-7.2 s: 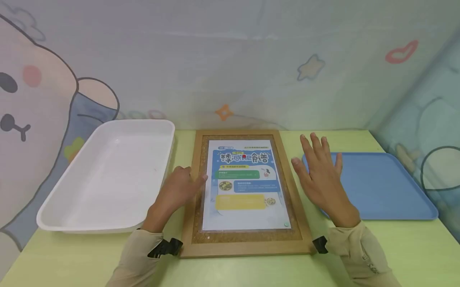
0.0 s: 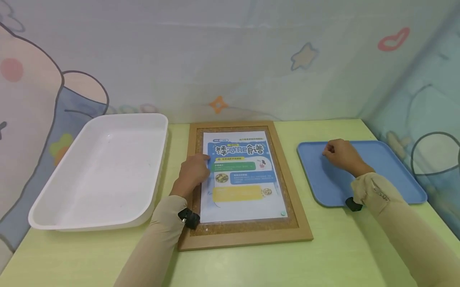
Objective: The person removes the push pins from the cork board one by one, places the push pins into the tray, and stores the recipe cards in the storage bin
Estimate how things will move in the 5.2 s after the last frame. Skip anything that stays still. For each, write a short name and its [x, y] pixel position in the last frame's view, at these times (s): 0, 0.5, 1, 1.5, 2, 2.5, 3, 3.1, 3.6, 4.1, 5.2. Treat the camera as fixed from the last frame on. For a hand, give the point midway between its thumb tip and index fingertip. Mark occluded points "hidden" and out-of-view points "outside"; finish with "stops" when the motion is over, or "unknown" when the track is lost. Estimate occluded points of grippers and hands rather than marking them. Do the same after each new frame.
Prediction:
right hand: [317, 153] [328, 162] [328, 159] [301, 162] [277, 204] [279, 211] [279, 210] [279, 209] [280, 209] [276, 204] [290, 175]

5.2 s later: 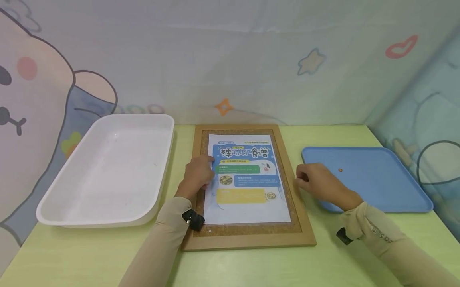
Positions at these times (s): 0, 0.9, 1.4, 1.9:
green push pin: hidden [354, 171] [344, 171] [345, 170]
right hand: [294, 179] [345, 170] [337, 169] [336, 169]

